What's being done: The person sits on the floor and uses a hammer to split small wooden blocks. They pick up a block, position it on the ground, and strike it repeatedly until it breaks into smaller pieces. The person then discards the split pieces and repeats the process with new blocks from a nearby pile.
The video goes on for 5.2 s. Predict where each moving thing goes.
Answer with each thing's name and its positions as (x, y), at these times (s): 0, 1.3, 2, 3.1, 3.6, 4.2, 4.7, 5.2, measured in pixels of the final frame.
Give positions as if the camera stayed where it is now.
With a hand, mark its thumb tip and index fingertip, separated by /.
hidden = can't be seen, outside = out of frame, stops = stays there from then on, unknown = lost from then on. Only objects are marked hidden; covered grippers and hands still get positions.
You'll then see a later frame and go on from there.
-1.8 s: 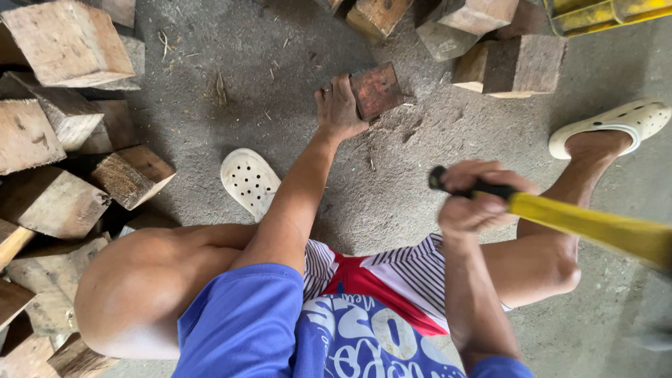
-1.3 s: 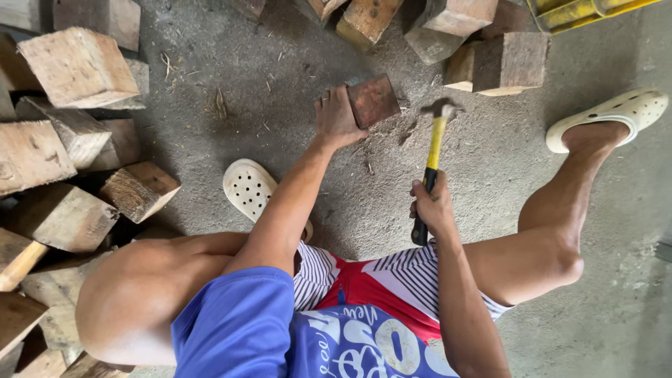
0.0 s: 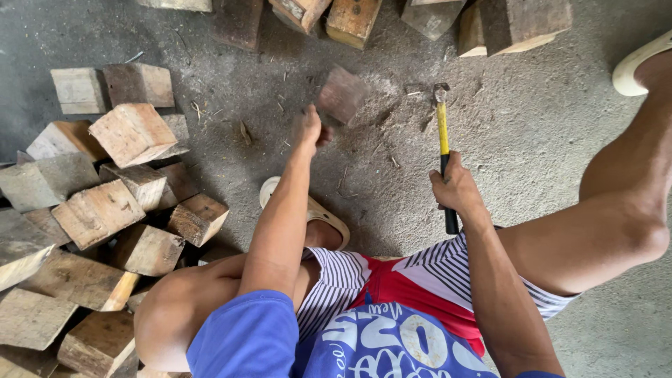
claw hammer with yellow and black handle: (444, 150) (399, 127) (392, 105) (474, 112) (442, 128) (408, 132) (405, 137) (419, 159)
dark reddish-brown wooden block: (341, 97) (365, 88) (371, 84) (370, 85) (368, 86) (364, 90) (363, 93) (363, 97)
left hand: (312, 103)/(325, 124) (376, 118)/(340, 77) (376, 122)/(338, 74) (377, 123)/(338, 78) (376, 123)/(339, 77) (375, 122)/(333, 80) (366, 130)/(335, 82) (368, 121)/(343, 66)
right hand: (432, 171)/(446, 164) (402, 146)/(407, 139) (386, 128)/(392, 127) (435, 152)/(432, 153) (414, 152)/(412, 158) (392, 144)/(396, 150) (400, 149)/(410, 155) (410, 167)/(422, 170)

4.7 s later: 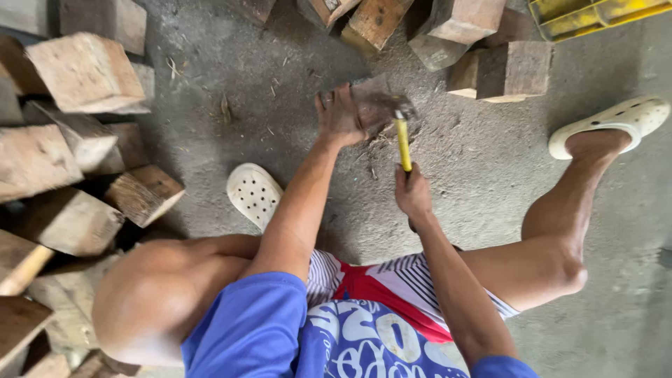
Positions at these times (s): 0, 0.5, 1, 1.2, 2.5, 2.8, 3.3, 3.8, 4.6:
claw hammer with yellow and black handle: (404, 155) (412, 178) (416, 174) (412, 162) (385, 165) stops
dark reddish-brown wooden block: (372, 103) (374, 107) (355, 102) stops
left hand: (367, 140)/(347, 85) (370, 131)/(361, 72) (340, 131)/(329, 77) (328, 127)/(322, 100) (339, 101)/(333, 107) (303, 105)/(295, 107) (336, 91)/(331, 102) (305, 82)/(275, 70) (305, 96)/(302, 92)
right hand: (398, 166)/(405, 173) (403, 185)/(412, 190) (409, 179)/(407, 189) (405, 177)/(402, 182) (380, 174)/(386, 182) stops

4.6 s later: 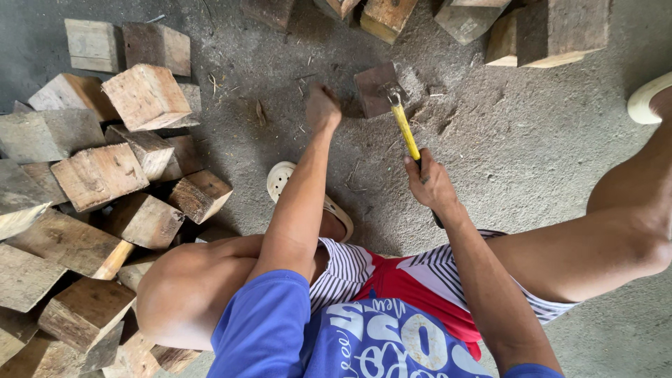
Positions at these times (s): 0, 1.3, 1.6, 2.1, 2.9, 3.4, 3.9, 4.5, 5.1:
claw hammer with yellow and black handle: (414, 150) (405, 137) (419, 144) (444, 159) (440, 150) (413, 138) (616, 221) (652, 189) (491, 100)
dark reddish-brown wooden block: (379, 89) (369, 91) (367, 88) (375, 84) (374, 94) (379, 91) (385, 86) (389, 87) (392, 87)
left hand: (329, 92)/(327, 88) (377, 118)/(343, 70) (376, 115)/(336, 71) (386, 113)/(361, 55) (380, 124)/(342, 77) (383, 124)/(354, 73) (386, 122)/(354, 71) (388, 121)/(358, 70) (388, 123)/(363, 71)
right hand: (408, 159)/(415, 166) (400, 150)/(404, 161) (414, 156)/(426, 161) (436, 171)/(447, 173) (429, 157)/(433, 168) (405, 148)/(417, 159) (581, 238)/(530, 171) (638, 152)/(596, 147) (473, 155)/(464, 156)

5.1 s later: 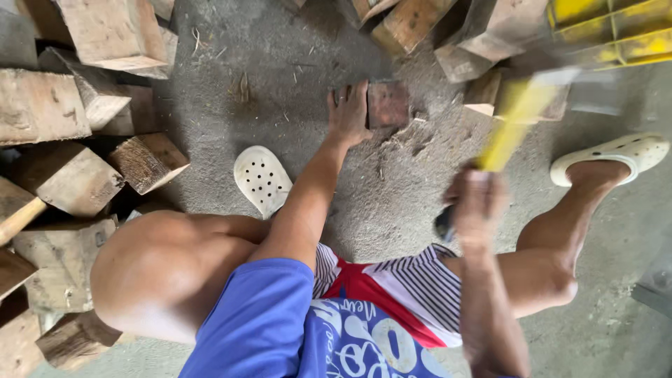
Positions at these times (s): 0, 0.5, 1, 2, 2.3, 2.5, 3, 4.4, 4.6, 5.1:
claw hammer with yellow and black handle: (501, 145) (420, 167) (634, 304) (462, 164) (431, 177) (428, 186) (413, 193) (438, 197) stops
dark reddish-brown wooden block: (386, 105) (390, 108) (388, 107) (382, 105) (380, 96) (348, 94) (164, 131) (177, 118) stops
light orange-brown wooden block: (371, 8) (371, 8) (371, 8) (371, 8) (371, 8) (371, 8) (371, 8) (424, 61) (411, 91) (398, 101)
left hand: (372, 136)/(364, 81) (370, 137)/(366, 82) (370, 139)/(368, 82) (366, 134)/(364, 78) (393, 118)/(381, 77) (340, 122)/(351, 63) (184, 144)/(199, 96) (414, 59)/(396, 42) (418, 119)/(382, 84) (405, 132)/(366, 103)
right hand: (475, 186)/(464, 185) (415, 172)/(414, 178) (448, 191)/(447, 193) (429, 186)/(437, 188) (416, 200)/(430, 184) (413, 207)/(423, 194) (403, 214)/(419, 186) (429, 208)/(431, 201) stops

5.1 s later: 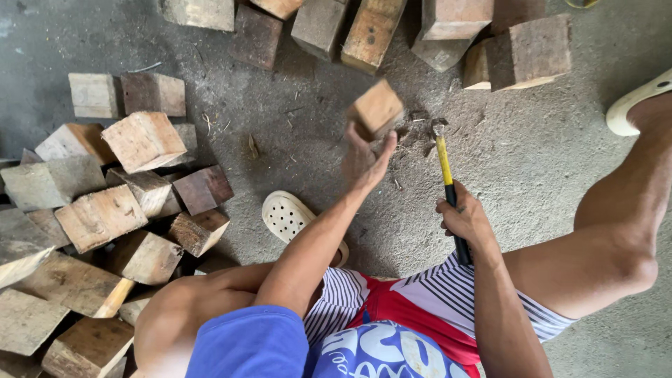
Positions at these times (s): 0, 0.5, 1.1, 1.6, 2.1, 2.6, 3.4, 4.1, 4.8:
claw hammer with yellow and black handle: (449, 186) (443, 178) (432, 133) (430, 163) (439, 179) (450, 181) (409, 151) (428, 139) (416, 169)
light orange-brown wooden block: (376, 109) (380, 116) (379, 111) (379, 117) (375, 111) (361, 117) stops
left hand: (391, 136)/(351, 121) (391, 141)/(356, 94) (388, 138)/(353, 96) (386, 140)/(352, 99) (382, 133)/(348, 93) (365, 143)/(346, 105) (354, 140)/(348, 90) (348, 133)/(346, 89) (351, 134)/(345, 88)
right hand: (440, 201)/(446, 189) (431, 189)/(440, 185) (423, 154)/(422, 160) (417, 172)/(420, 176) (429, 194)/(436, 189) (431, 180)/(443, 178) (406, 151)/(403, 161) (422, 147)/(414, 155) (409, 164)/(409, 176)

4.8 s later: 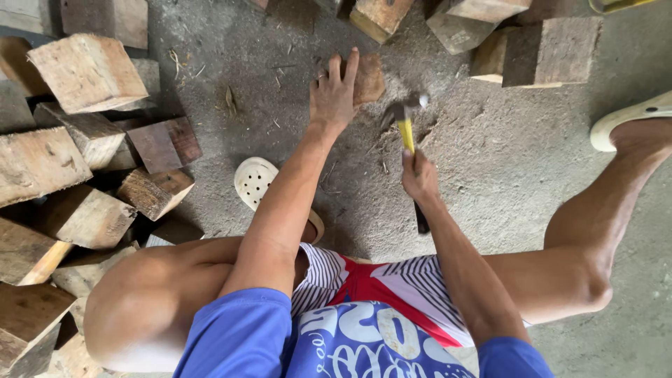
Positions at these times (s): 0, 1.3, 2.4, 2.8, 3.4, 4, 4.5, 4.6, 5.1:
claw hammer with yellow and black handle: (411, 152) (435, 131) (452, 167) (452, 167) (452, 167) (452, 167) (431, 162) stops
light orange-brown wooden block: (361, 80) (358, 79) (358, 80) (355, 78) (356, 78) (358, 75) (360, 75) (366, 84) (409, 64)
thin split strip of wood: hidden (398, 104) (433, 115) (442, 124) (427, 122) (446, 96) (482, 147) stops
left hand: (350, 104)/(354, 50) (348, 109)/(349, 49) (353, 110)/(350, 52) (351, 107)/(347, 51) (352, 107)/(348, 50) (353, 105)/(350, 49) (354, 111)/(344, 49) (359, 110)/(348, 51) (386, 96)/(384, 28)
right hand: (407, 147)/(404, 159) (431, 131)/(418, 140) (437, 112)/(440, 128) (435, 123)/(449, 141) (439, 114)/(449, 131) (436, 117)/(452, 99) (421, 160)/(449, 148) (417, 165)/(447, 150) (421, 169)/(441, 155)

